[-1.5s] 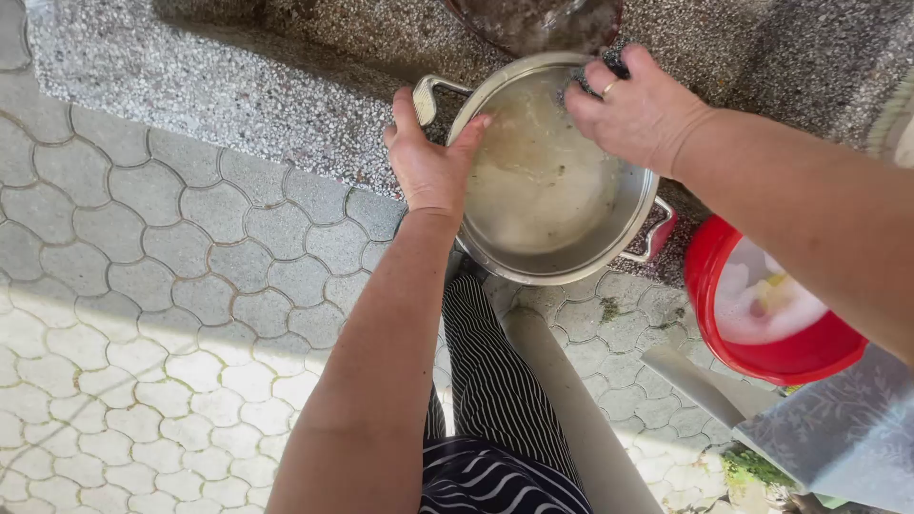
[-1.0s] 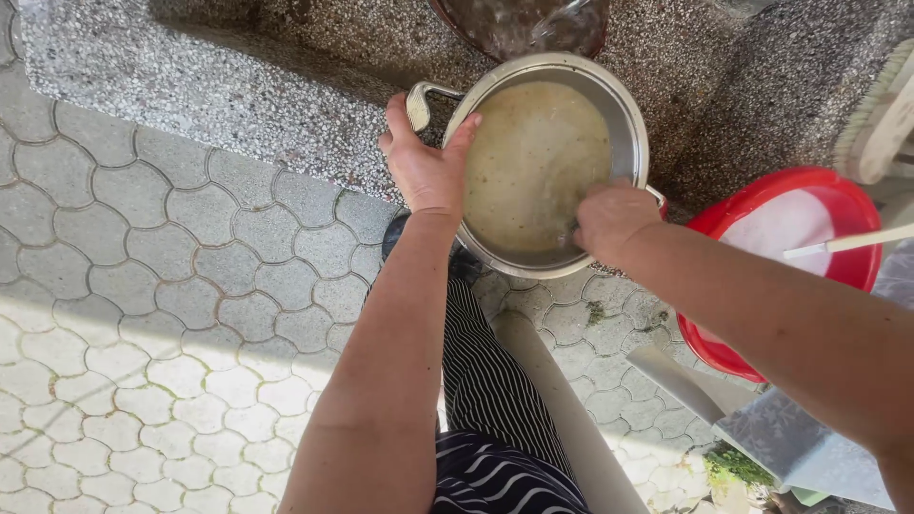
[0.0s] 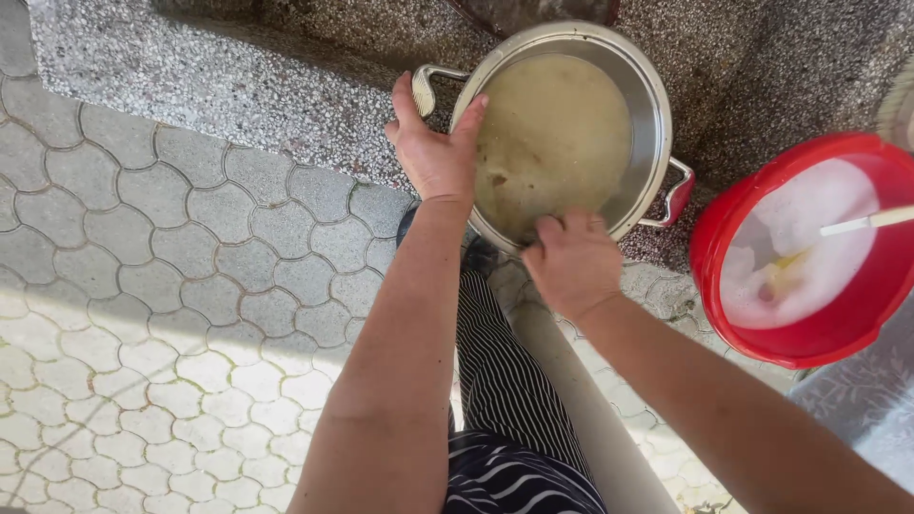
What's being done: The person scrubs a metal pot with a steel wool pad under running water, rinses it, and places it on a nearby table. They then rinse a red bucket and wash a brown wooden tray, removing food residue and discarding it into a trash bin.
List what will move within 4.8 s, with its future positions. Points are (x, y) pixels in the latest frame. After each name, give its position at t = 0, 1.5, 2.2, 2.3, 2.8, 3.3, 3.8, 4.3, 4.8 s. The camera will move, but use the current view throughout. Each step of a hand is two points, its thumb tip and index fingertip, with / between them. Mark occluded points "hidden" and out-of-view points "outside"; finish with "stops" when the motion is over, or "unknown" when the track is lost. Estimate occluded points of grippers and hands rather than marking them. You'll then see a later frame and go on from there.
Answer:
stainless steel pot: (561, 140) (581, 131) (588, 143) (590, 138) (584, 131) (584, 142) (582, 142) (582, 145) (568, 161)
steel wool pad: (540, 228) (507, 130) (497, 128) (500, 124) (495, 197) (489, 173) (508, 184) (496, 185) (562, 236)
left hand: (485, 98)/(405, 75) (449, 88)/(423, 75) (454, 92)/(441, 102) (464, 81)/(454, 98) (444, 78)/(446, 112) (443, 80)/(438, 118) (442, 85)/(436, 125) (439, 96)/(434, 136) (433, 96)/(423, 139)
right hand: (536, 244)/(549, 238) (494, 136)/(506, 100) (489, 125)/(499, 109) (492, 124)/(503, 100) (497, 223)/(479, 201) (485, 183)/(483, 165) (502, 189)/(490, 168) (490, 189)/(476, 175) (560, 251)/(547, 247)

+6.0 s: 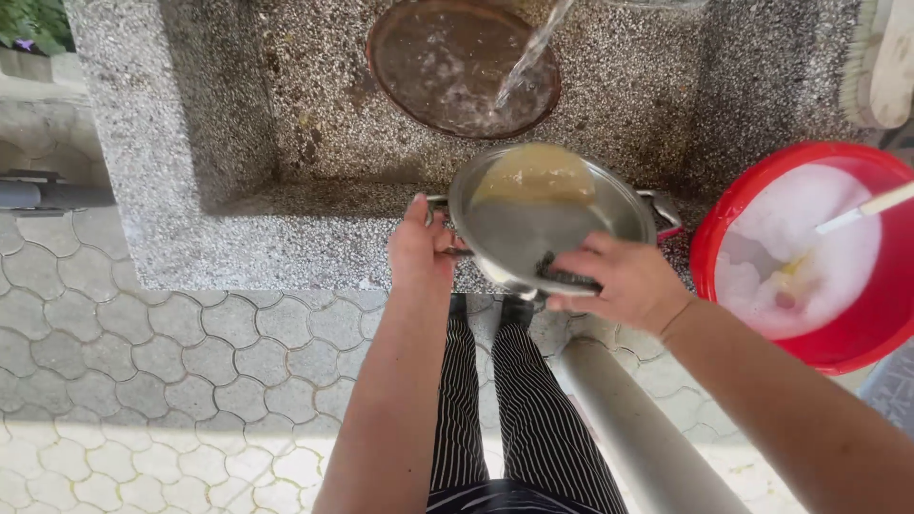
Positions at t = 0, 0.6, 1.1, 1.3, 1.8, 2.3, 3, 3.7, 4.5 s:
stainless steel pot: (551, 220) (571, 153) (535, 244) (530, 255) (532, 270) (541, 261) stops
steel wool pad: (566, 271) (554, 287) (544, 301) (528, 320) (553, 233) (515, 204) (471, 295) (470, 278) (452, 266)
left hand: (418, 196)/(428, 213) (415, 38)/(417, 45) (374, 209)/(413, 229) (374, 233)/(412, 252) (407, 307)/(435, 328) (438, 296)/(435, 328) (435, 288)/(436, 321) stops
right hand: (553, 307)/(558, 265) (613, 98)/(613, 133) (526, 334)/(540, 301) (523, 352)/(533, 316) (565, 250)/(557, 227) (516, 222)/(518, 193) (474, 306)/(462, 293) (486, 295)/(461, 276) (445, 277)/(447, 254)

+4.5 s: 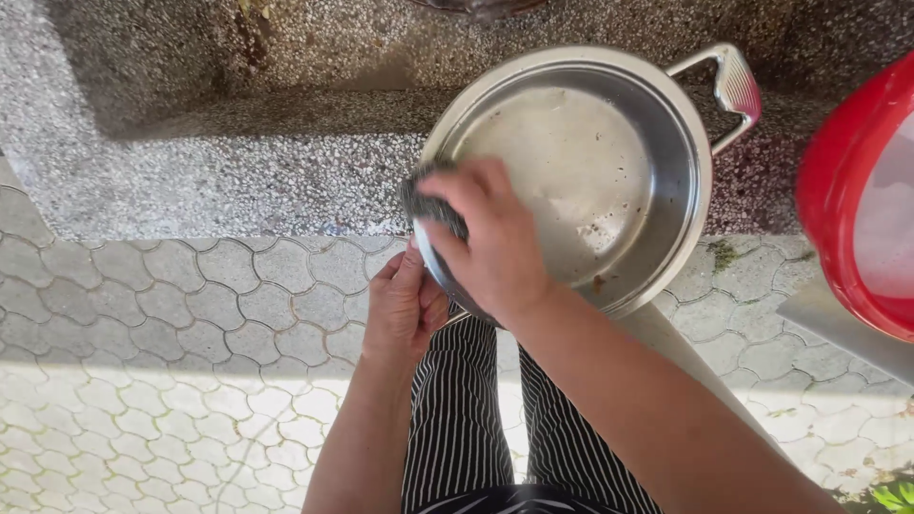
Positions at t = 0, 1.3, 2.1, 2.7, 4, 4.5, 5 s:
stainless steel pot: (563, 186) (550, 182) (549, 164) (540, 163) (566, 159) stops
steel wool pad: (434, 200) (574, 204) (520, 275) (652, 155) (616, 113) (518, 133) (544, 180)
left hand: (416, 233)/(421, 268) (423, 229)/(398, 264) (434, 191)/(400, 224) (424, 186)/(397, 210) (433, 181)/(409, 216) (437, 179)/(412, 216) (428, 177)/(406, 213)
right hand: (425, 216)/(424, 182) (572, 232)/(584, 200) (514, 280)/(516, 257) (689, 203)/(676, 188) (603, 108)/(633, 114) (497, 142)/(532, 136) (528, 203)/(560, 191)

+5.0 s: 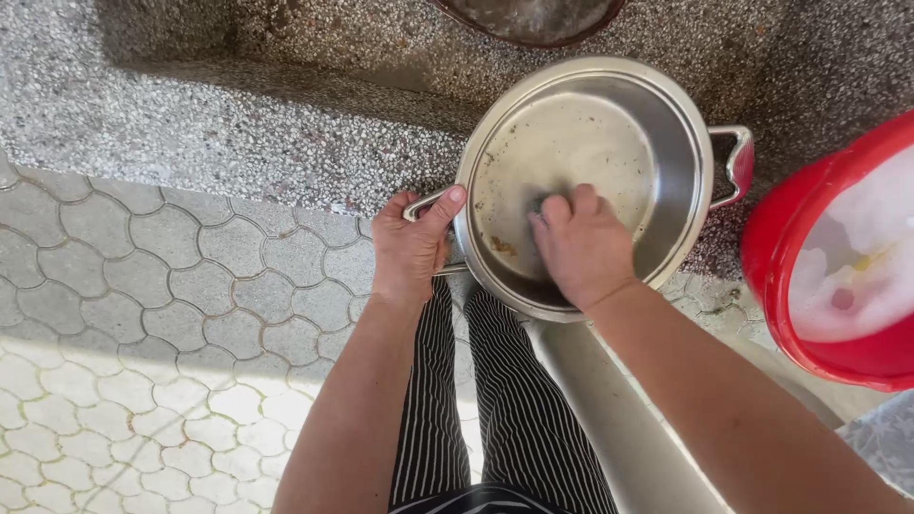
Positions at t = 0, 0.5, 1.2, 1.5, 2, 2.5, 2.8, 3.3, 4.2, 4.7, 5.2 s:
stainless steel pot: (584, 188) (583, 187) (589, 189) (578, 199) (589, 185) (602, 182) (591, 189) (651, 170) (526, 25) (487, 184) (501, 193)
steel wool pad: (550, 207) (491, 224) (612, 288) (505, 131) (602, 124) (510, 173) (594, 230) (638, 220) outside (502, 226) (439, 213)
left hand: (458, 184)/(427, 214) (459, 186)/(429, 220) (445, 190)/(429, 220) (445, 197)/(422, 213) (448, 189)/(433, 219) (458, 185)/(443, 216) (448, 178)/(428, 206) (519, 137)/(523, 162) outside (359, 175)/(403, 171) (387, 181)/(418, 193)
right hand: (531, 226)/(563, 220) (491, 232)/(485, 225) (607, 297)/(609, 288) (529, 127)/(527, 148) (595, 147)/(609, 107) (521, 192)/(505, 160) (589, 250)/(608, 231) (652, 271)/(630, 183) outside/(908, 5) (497, 255)/(494, 218) (434, 248)/(421, 216)

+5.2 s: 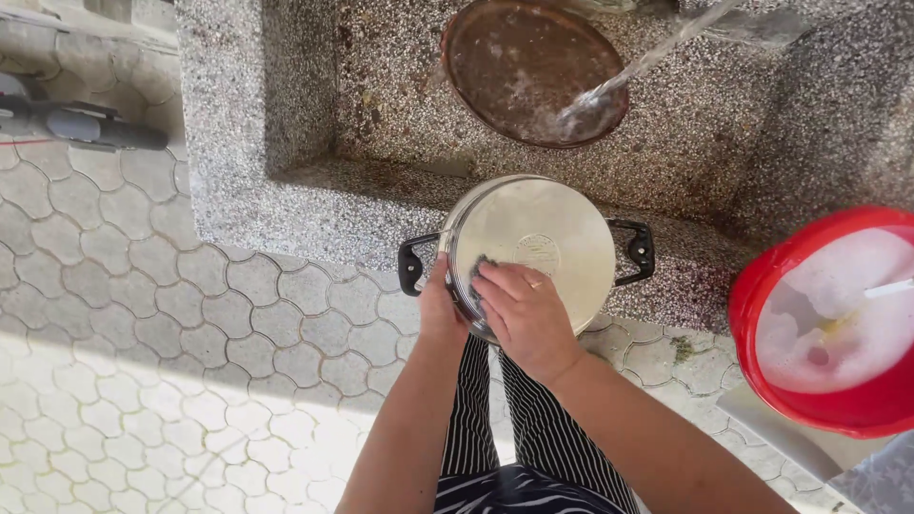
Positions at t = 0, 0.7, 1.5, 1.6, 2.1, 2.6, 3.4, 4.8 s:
stainless steel pot: (528, 258) (533, 263) (532, 260) (535, 265) (531, 266) (557, 311) outside (854, 331)
steel wool pad: (483, 277) (498, 288) (487, 308) (557, 278) (580, 237) (638, 248) outside outside
left hand: (445, 250)/(466, 257) (449, 256)/(460, 275) (444, 257)/(454, 283) (450, 254)/(457, 283) (449, 258)/(453, 282) (480, 298)/(491, 345) unknown
right hand: (479, 301)/(470, 279) (500, 308)/(488, 281) (494, 330)/(481, 301) (559, 296)/(551, 269) (580, 249)/(583, 219) (649, 216)/(661, 215) outside outside

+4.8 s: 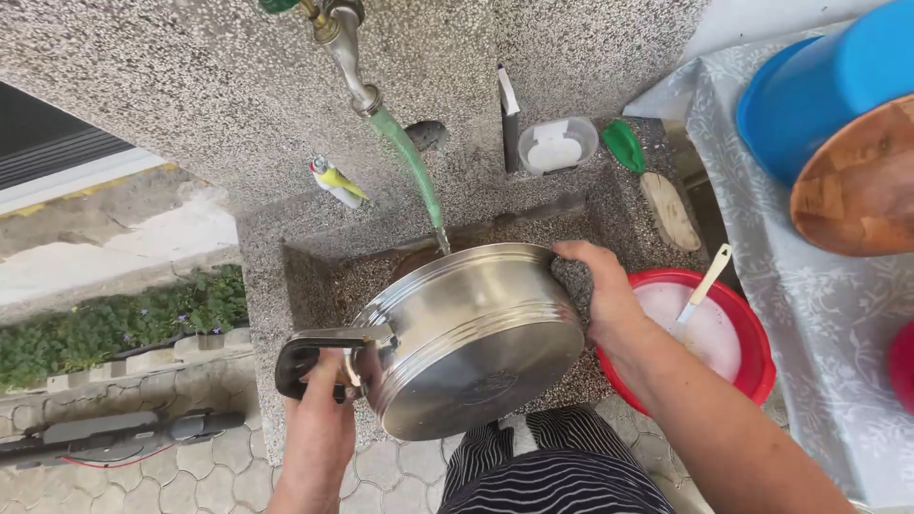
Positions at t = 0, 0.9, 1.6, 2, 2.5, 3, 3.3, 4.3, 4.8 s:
stainless steel pot: (468, 340) (442, 334) (433, 327) (400, 359) (387, 377) (437, 350) (440, 356) (469, 234) (435, 290)
steel wool pad: (574, 283) (463, 329) (541, 273) (464, 296) (446, 308) (541, 293) (457, 292) (475, 229) hidden
left hand: (334, 341)/(341, 320) (417, 329)/(400, 369) (374, 380)/(350, 353) (315, 334)/(359, 349) (287, 350)/(341, 364) (302, 405)/(319, 373) (421, 340)/(390, 374) (463, 223)/(459, 245) (410, 272)/(419, 286)
right hand: (564, 253)/(552, 246) (447, 323)/(459, 313) (529, 242)/(523, 250) (427, 281)/(438, 301) (407, 299)/(420, 305) (528, 261)/(519, 265) (431, 292)/(441, 294) (470, 224)/(478, 212) (413, 246)/(409, 229)

